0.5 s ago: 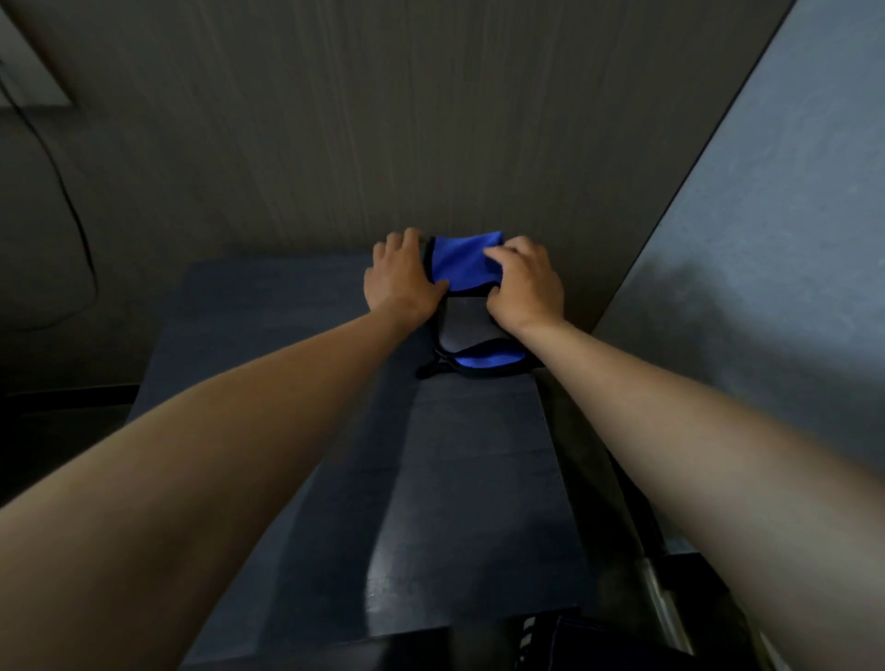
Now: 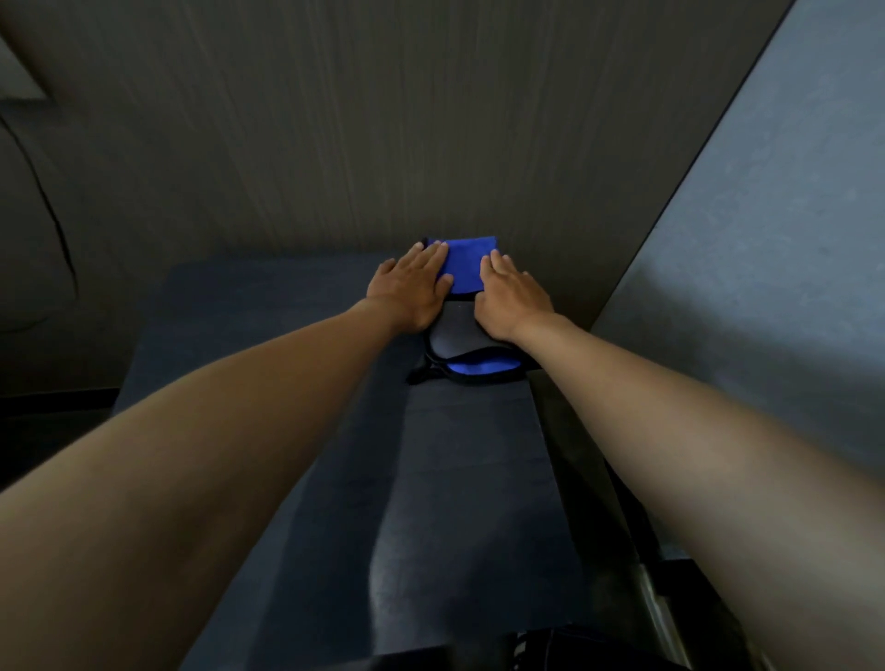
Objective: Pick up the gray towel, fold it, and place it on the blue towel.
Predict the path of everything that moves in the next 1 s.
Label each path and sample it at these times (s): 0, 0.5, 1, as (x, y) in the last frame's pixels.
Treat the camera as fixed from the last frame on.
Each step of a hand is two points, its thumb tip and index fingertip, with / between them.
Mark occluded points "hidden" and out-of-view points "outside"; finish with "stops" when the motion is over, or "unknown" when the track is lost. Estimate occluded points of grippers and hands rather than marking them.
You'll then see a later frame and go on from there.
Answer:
left hand: (447, 275)/(440, 242) (455, 289)/(444, 252) (442, 302)/(437, 267)
right hand: (482, 293)/(490, 251) (466, 294)/(483, 255) (463, 303)/(483, 266)

